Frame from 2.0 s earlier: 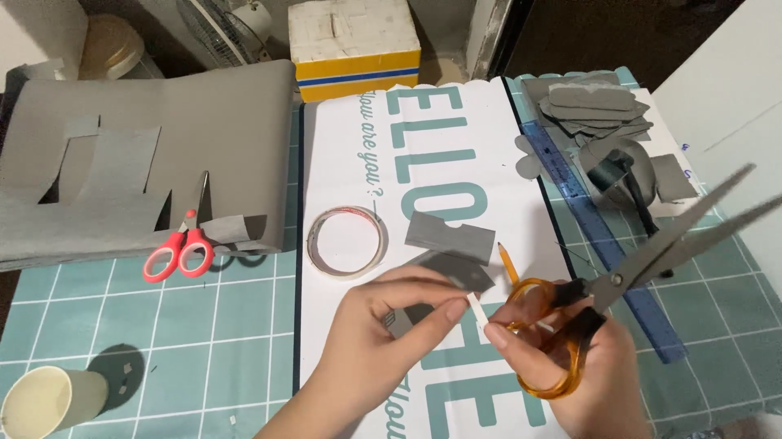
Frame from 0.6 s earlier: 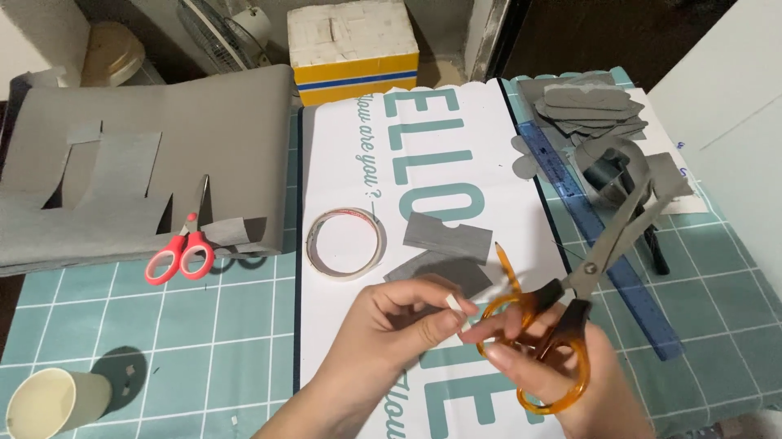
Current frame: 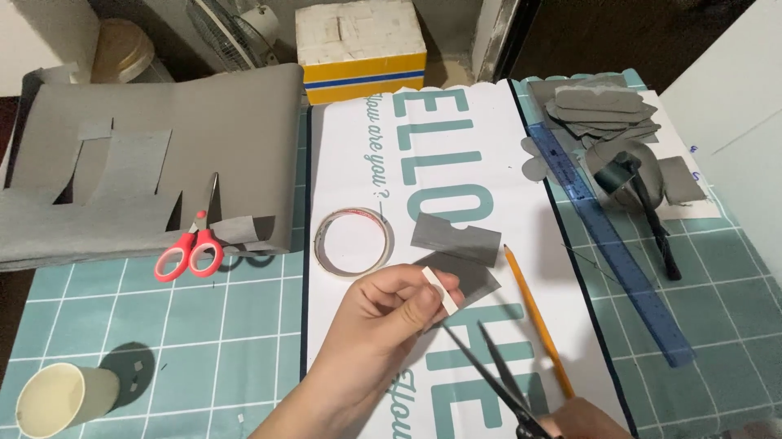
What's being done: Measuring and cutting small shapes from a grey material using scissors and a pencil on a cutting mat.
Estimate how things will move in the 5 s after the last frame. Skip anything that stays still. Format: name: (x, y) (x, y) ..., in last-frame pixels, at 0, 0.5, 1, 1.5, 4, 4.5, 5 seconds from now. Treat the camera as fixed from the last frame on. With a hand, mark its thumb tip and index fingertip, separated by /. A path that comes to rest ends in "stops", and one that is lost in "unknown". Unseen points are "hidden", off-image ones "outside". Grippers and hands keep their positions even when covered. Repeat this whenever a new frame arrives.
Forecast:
orange-handled scissors: (528, 421) (510, 404) (490, 400) (484, 390) hidden (536, 354) (561, 288)
thin white tape strip: (439, 290) (439, 294) (440, 312) (449, 330) (461, 278) (438, 239) (453, 264)
left hand: (434, 292)/(442, 288) (434, 292)/(453, 289) (438, 315)/(451, 309) (453, 339)/(447, 338) (425, 315)/(469, 275) (453, 294)/(444, 235) (441, 278)/(458, 263)
right hand: (523, 434)/(527, 432) (515, 412)/(531, 428) (499, 430)/(506, 438) (491, 403)/(501, 428) unknown

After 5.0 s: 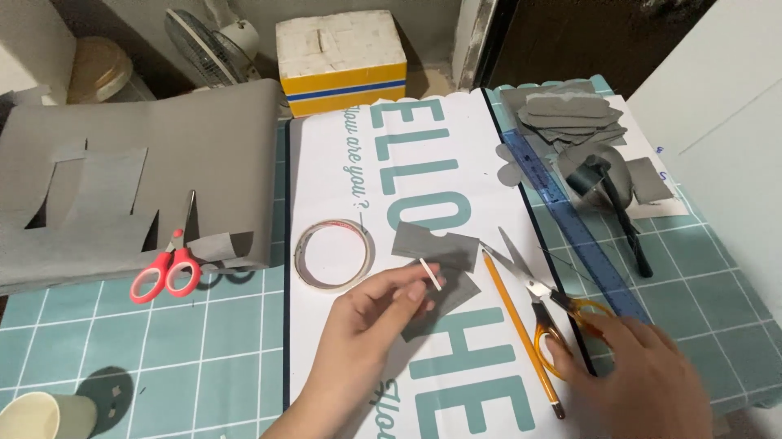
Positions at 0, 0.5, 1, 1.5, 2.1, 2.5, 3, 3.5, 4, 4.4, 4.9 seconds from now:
orange-handled scissors: (539, 291) (509, 254) stops
grey notched rectangular piece: (435, 246) (435, 246) (435, 246) (436, 244) (442, 237) (435, 257) (423, 257) stops
thin white tape strip: (430, 273) (484, 353) (477, 337) (473, 277) (468, 211) (469, 242) (472, 303) stops
left hand: (419, 288)/(436, 272) (485, 373)/(491, 363) (475, 350)/(481, 350) (403, 277)/(424, 287) (438, 296)/(444, 294) (423, 287)/(444, 301) (425, 288)/(448, 299) (427, 292)/(450, 309) stops
right hand: (550, 339)/(584, 331) (494, 352)/(494, 347) (491, 335)/(497, 345) (457, 264)/(468, 211) (463, 281)/(484, 221) (468, 312)/(487, 250) (493, 286)/(496, 300) (474, 303)/(487, 304) (478, 306)/(492, 306) (475, 307)/(489, 304) (467, 309)/(489, 298)

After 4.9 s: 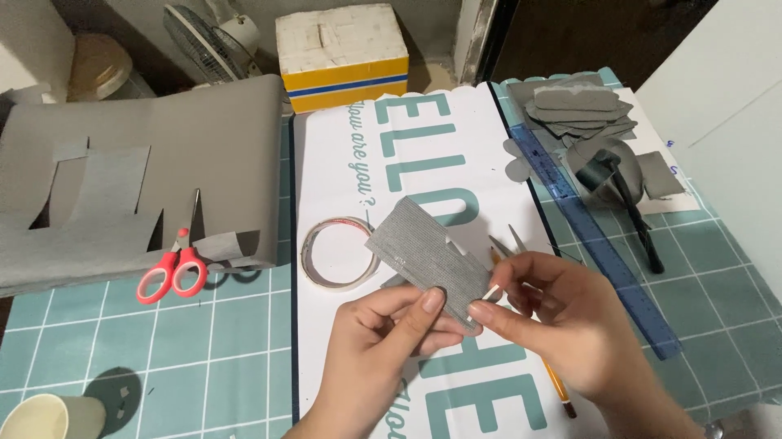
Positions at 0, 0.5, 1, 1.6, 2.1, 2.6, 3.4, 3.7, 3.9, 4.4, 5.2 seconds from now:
orange-handled scissors: (519, 252) (519, 252) (519, 252) (519, 252) (550, 284) (555, 276) (514, 344) (510, 354) (507, 368) (699, 296) (704, 288)
grey notched rectangular piece: (430, 257) (436, 262) (432, 266) (434, 323) stops
thin white tape strip: (484, 302) (482, 311) (487, 302) (469, 323) stops
thin white tape strip: hidden hidden hidden hidden (522, 265) hidden hidden hidden hidden (463, 302) (475, 324)
left hand: (436, 298)/(459, 308) (441, 300)/(462, 312) (445, 305)/(468, 318) (341, 266)/(393, 276) (386, 275)/(416, 263) (401, 278)/(427, 270) (460, 332)/(462, 318) (459, 342)/(468, 327) (462, 346)/(466, 334) (460, 313)/(464, 316) (474, 329)/(474, 352)
right hand: (476, 309)/(498, 297) (492, 302)/(499, 270) (502, 274)/(491, 292) (520, 271)/(512, 268) (533, 288)/(558, 274) (543, 295)/(553, 279) (512, 365)/(510, 335) (507, 374)/(508, 341) (503, 381)/(505, 354) (689, 305)/(693, 296) (490, 327)/(485, 321)

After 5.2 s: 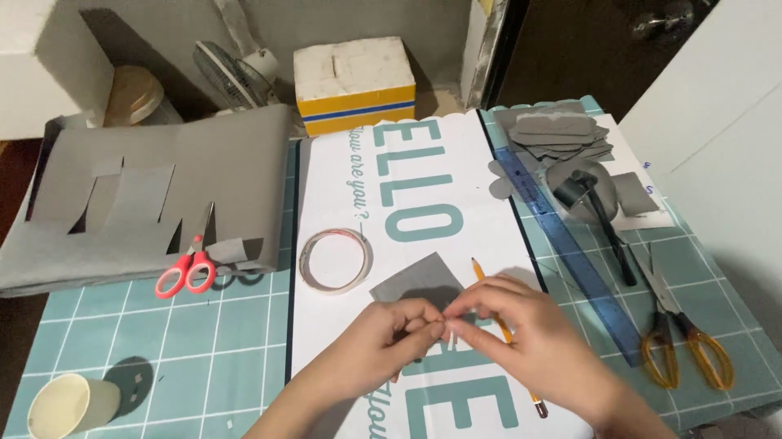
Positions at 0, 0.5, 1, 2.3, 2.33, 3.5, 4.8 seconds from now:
grey notched rectangular piece: (430, 341) (414, 324) (431, 324) (467, 315) stops
thin white tape strip: (453, 339) (448, 323) hidden hidden hidden hidden hidden
thin white tape strip: (442, 322) (461, 263) hidden (456, 294) (456, 294) (457, 290) (448, 283)
left hand: (440, 326)/(441, 347) (395, 331)/(385, 293) (394, 343)/(394, 321) (425, 317)/(438, 307) (425, 318)/(438, 307) (428, 318)/(443, 312) (423, 308)/(431, 297)
right hand: (456, 325)/(453, 321) (476, 281)/(469, 270) (426, 332)/(428, 273) (459, 298)/(464, 291) (458, 299)/(465, 291) (452, 308)/(475, 270) (484, 274)/(493, 254)

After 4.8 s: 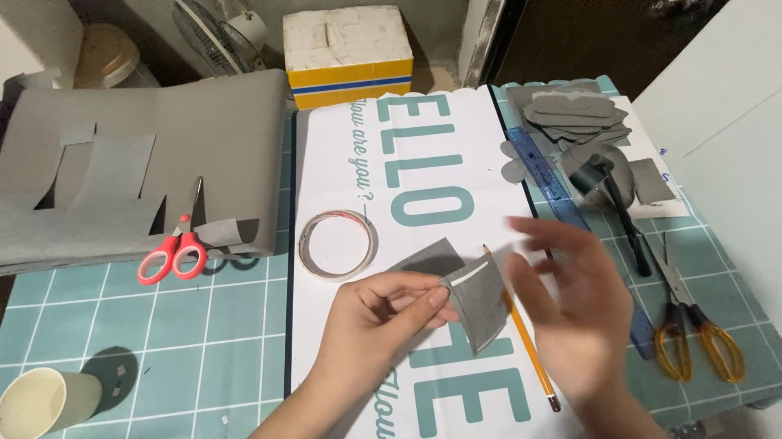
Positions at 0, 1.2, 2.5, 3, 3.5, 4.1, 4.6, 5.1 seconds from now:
grey notched rectangular piece: (478, 301) (460, 310) (476, 317) (483, 319) (470, 278) (466, 246) (494, 247) (516, 254)
thin white tape strip: (469, 273) (458, 288) (470, 290) (467, 309) (458, 296) (461, 297) hidden hidden
left hand: (442, 300)/(449, 288) (448, 303)/(459, 301) (445, 300)/(449, 295) (462, 323)/(466, 320) (448, 301)/(450, 294) (451, 305)/(457, 296) (461, 313)/(468, 303) (460, 314)/(471, 307)
right hand: (510, 264)/(522, 242) (465, 292)/(466, 286) (496, 292)/(497, 288) (484, 307)/(474, 306) (472, 307)/(478, 296) (482, 310)/(480, 311) (482, 317)/(473, 324) (483, 318)/(483, 330)

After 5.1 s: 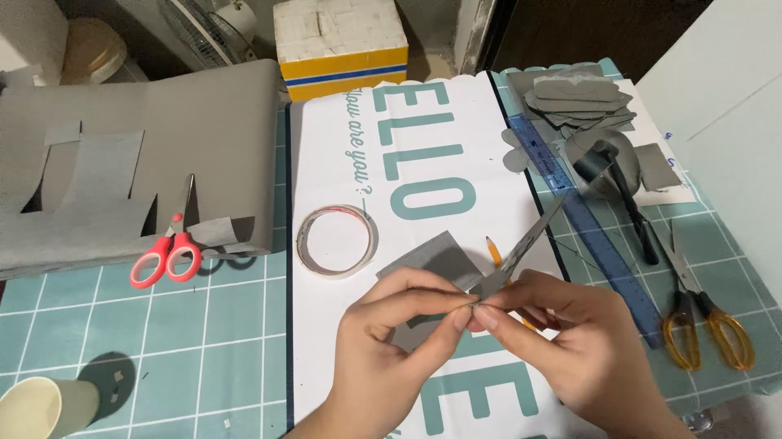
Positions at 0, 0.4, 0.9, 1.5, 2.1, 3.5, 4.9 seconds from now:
grey notched rectangular piece: (520, 249) (528, 247) (514, 250) (501, 230) (508, 225) (521, 239) (505, 223)
left hand: (465, 313)/(475, 306) (465, 314)/(474, 306) (466, 314)/(474, 305) (464, 312)/(472, 308) (467, 316)/(475, 309) (461, 315)/(469, 304) (448, 308)/(460, 301)

